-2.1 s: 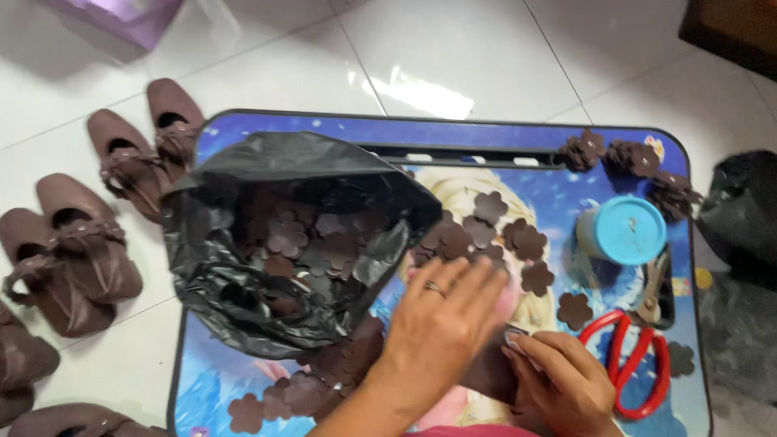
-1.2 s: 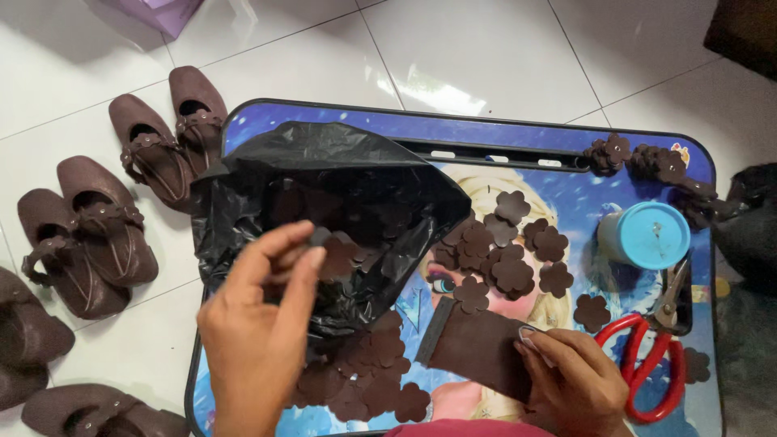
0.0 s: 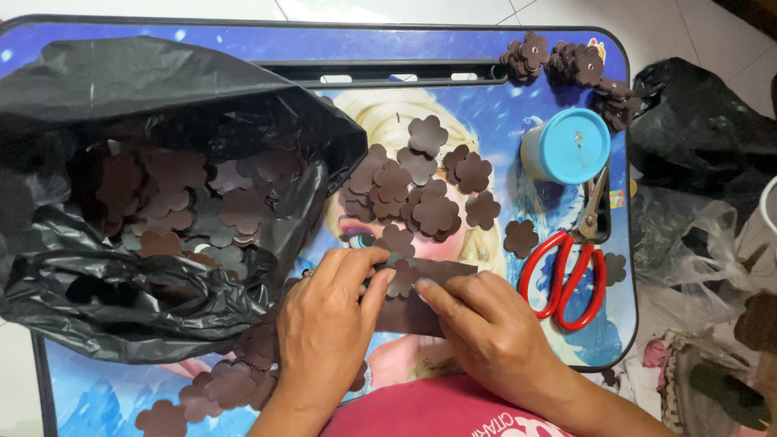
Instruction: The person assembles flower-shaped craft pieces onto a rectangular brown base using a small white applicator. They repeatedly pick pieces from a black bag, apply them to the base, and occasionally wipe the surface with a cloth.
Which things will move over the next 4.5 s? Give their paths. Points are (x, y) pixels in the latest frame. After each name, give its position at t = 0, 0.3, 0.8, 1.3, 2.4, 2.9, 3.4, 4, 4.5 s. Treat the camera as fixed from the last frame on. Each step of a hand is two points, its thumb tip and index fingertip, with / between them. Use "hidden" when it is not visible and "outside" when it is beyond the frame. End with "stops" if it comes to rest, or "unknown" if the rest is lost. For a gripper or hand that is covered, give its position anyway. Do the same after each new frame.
small white cloth: (419, 289) (417, 297) (417, 282) hidden (408, 288) (399, 286) (416, 296) (404, 306) (424, 302)
brown flower cutout: (399, 277) (403, 278) (402, 276) (395, 270) (395, 288) (401, 280) (414, 281) (411, 278) (413, 293)
left hand: (389, 275)/(381, 257) (390, 280)/(382, 264) (389, 296)/(385, 263) (391, 294)/(383, 248) (391, 316)/(378, 256) (389, 311)/(382, 261) (392, 311)/(402, 283) (400, 288)/(403, 258) (399, 292)/(396, 270)
right hand: (444, 309)/(426, 280) (443, 335)/(415, 291) (438, 302)/(418, 276) (425, 294)/(399, 266) (438, 326)/(410, 279) (426, 330)/(401, 280) (441, 330)/(416, 294) (424, 328)/(400, 302) (460, 341)/(441, 320)

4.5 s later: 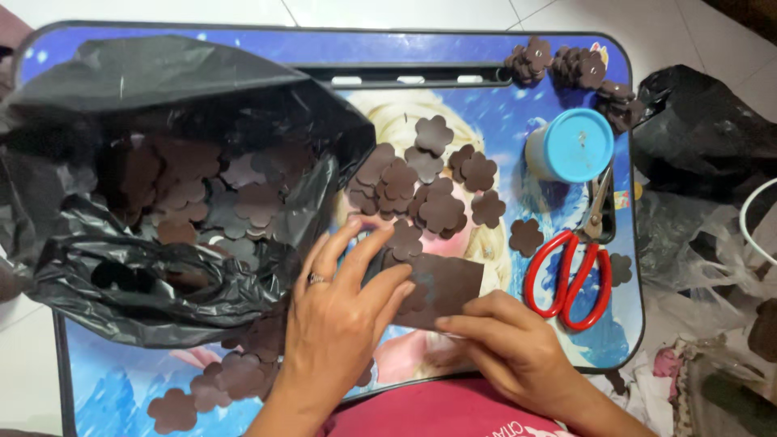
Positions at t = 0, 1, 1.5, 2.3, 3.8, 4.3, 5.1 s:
small white cloth: (430, 302) (460, 299) (468, 295) (461, 300) (456, 282) (440, 319) (436, 322)
brown rectangular base: (427, 291) (419, 288) (424, 286) (421, 287) (423, 297) (423, 297) (423, 270)
black plastic bag of flower pieces: (174, 192) (174, 192) (202, 206) (180, 195) stops
brown flower cutout: hidden hidden hidden (289, 254) (421, 251) (399, 257) (396, 285)
left hand: (404, 290)/(402, 269) (175, 191)/(144, 169) (305, 246)/(225, 204) (254, 269)/(269, 248) (409, 260)/(397, 241) (404, 291)/(404, 259) (374, 311)/(378, 291)
right hand: (465, 342)/(446, 320) (467, 305)/(459, 290) (475, 301)/(466, 283) (469, 307)/(461, 289) (463, 290)/(458, 270) (448, 320)/(436, 301) (453, 336)/(440, 319)

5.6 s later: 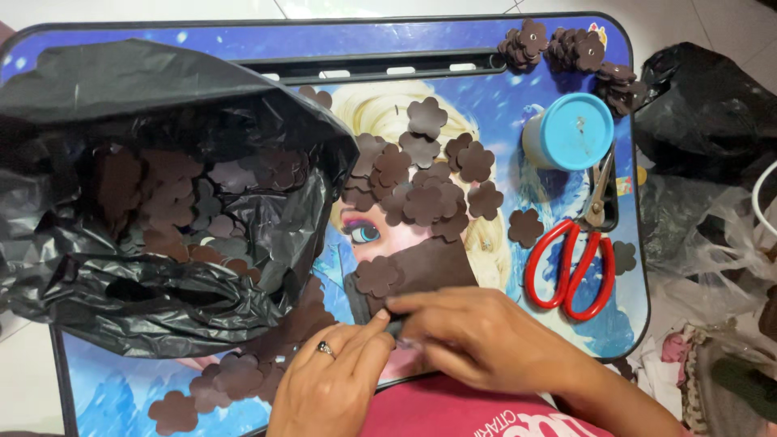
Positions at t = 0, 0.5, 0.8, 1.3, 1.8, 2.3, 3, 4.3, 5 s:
small white cloth: (444, 293) (452, 272) (436, 260) (410, 259) (414, 273) (428, 275) (462, 258) (403, 239) (588, 269)
brown rectangular base: (413, 279) (412, 269) (407, 262) stops
brown flower cutout: (391, 323) (411, 285) (403, 282) (403, 283) (404, 287) (412, 283) (405, 252) (394, 262) (328, 268)
left hand: (375, 361)/(377, 340) (406, 298)/(402, 273) (387, 293)/(386, 274) (396, 290)/(378, 285) (397, 289)/(392, 277) (389, 297)/(410, 256) (396, 273)/(384, 262) (387, 263)/(372, 255) (358, 273)/(349, 261)
right hand: (426, 352)/(419, 336) (461, 290)/(454, 262) (449, 287)/(438, 259) (434, 298)/(411, 257) (434, 310)/(413, 276) (444, 303)/(427, 273) (471, 280)/(463, 257) (420, 274)/(397, 237) (607, 282)/(614, 253)

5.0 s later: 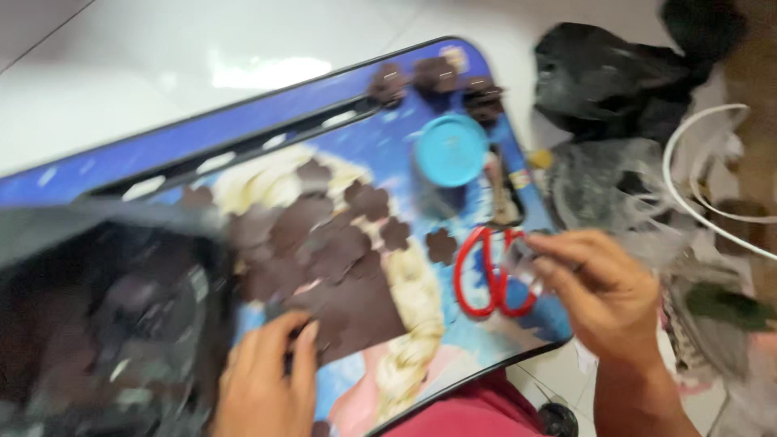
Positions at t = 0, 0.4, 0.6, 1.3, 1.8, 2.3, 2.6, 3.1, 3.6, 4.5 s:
small white cloth: (522, 259) (552, 187) (525, 176) (529, 176) (540, 221) (563, 206) (579, 195) (375, 292) (405, 294) (387, 270)
small bottle with yellow cap: (539, 161) (539, 161) (531, 160) (539, 158) (527, 187) (542, 176) stops
brown flower cutout: (294, 326) (276, 332) (270, 341) (262, 356) (247, 350) (332, 315) (349, 311) (369, 300) (377, 297) (377, 287)
left hand: (313, 328)/(301, 319) (264, 331)/(255, 343) (257, 333)/(250, 350) (252, 331)/(246, 350) (241, 334)/(235, 354) (318, 336)/(307, 342) (336, 332)/(321, 325) (368, 320)/(356, 302) (369, 323)/(364, 299) (392, 330)/(370, 299)
right hand: (543, 266)/(539, 238) (557, 183)/(556, 167) (532, 179)/(529, 165) (511, 170)/(528, 159) (562, 196)/(559, 200) (517, 164)/(532, 154) (587, 182)/(590, 167) (392, 310)/(375, 296) (420, 315)/(402, 299) (405, 289)/(381, 273)

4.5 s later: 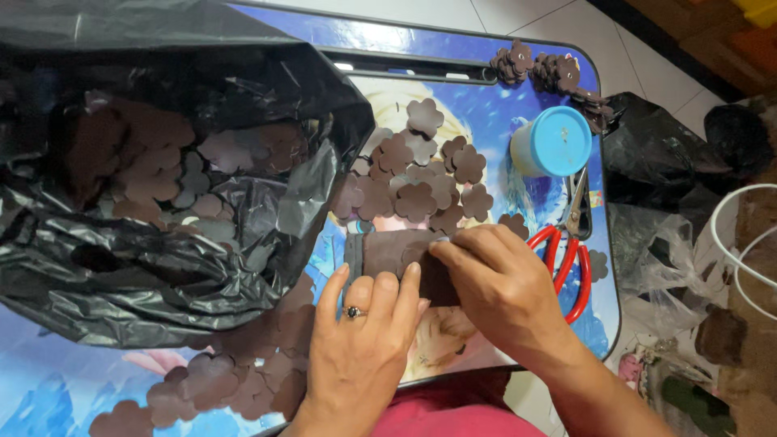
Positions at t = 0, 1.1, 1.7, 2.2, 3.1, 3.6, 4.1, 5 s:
small white cloth: (439, 243) (449, 290) (446, 288) (456, 290) (461, 280) stops
black plastic bag of flower pieces: (164, 176) (164, 176) (164, 176) (164, 176) (202, 202) (185, 204) (194, 207) (196, 209)
small stack of brown flower cutouts: hidden hidden hidden hidden hidden (194, 233) (251, 262) (251, 262)
left hand: (420, 306)/(410, 267) (415, 279)/(419, 251) (427, 240)/(430, 211) (157, 231)/(134, 223) (225, 280)/(200, 197) (188, 283)/(165, 236) (213, 229)/(194, 189) (225, 284)/(218, 231)
right hand: (449, 268)/(435, 243) (455, 307)/(453, 293) (447, 312)/(448, 288) (463, 310)/(459, 289) (467, 300)/(467, 283) stops

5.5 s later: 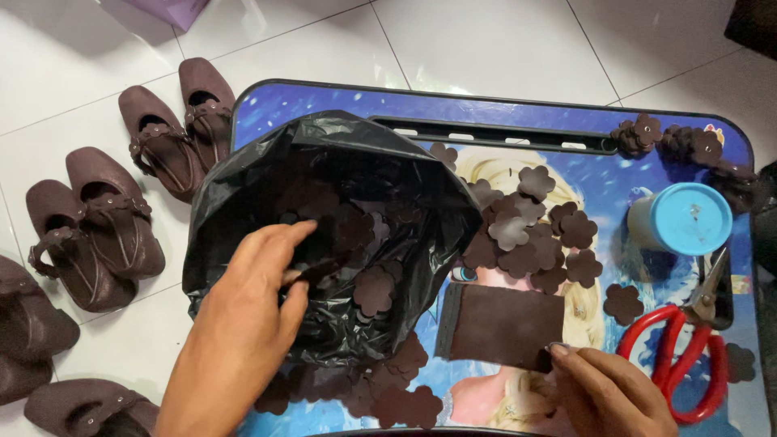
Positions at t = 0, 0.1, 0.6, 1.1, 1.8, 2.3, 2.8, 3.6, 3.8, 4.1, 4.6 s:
small white cloth: (557, 347) (557, 347) (556, 349) (552, 353) (547, 354) (527, 324) (490, 304) (505, 332) (523, 347) (512, 326) (477, 333)
brown flower cutout: hidden hidden hidden hidden (495, 343) (480, 327) (478, 319) (482, 330) (485, 331) (480, 329) (478, 324)
left hand: (308, 279)/(312, 215) (291, 282)/(286, 225) (345, 247)/(341, 212) (352, 259)/(350, 229) (487, 355)/(496, 314) (450, 364)/(464, 327) (467, 367)/(466, 330) (457, 376)/(466, 330) (454, 374)/(466, 329) (448, 372)/(463, 328) (454, 340)/(465, 322)
right hand: (560, 363)/(565, 348) (559, 364)/(563, 349) (554, 363)/(563, 350) (552, 367)/(561, 352) (550, 369)/(555, 355) (530, 343)/(529, 319) (494, 345)/(487, 304) (502, 371)/(495, 328) (522, 381)/(514, 341) (510, 365)/(502, 319) (493, 371)/(479, 331)

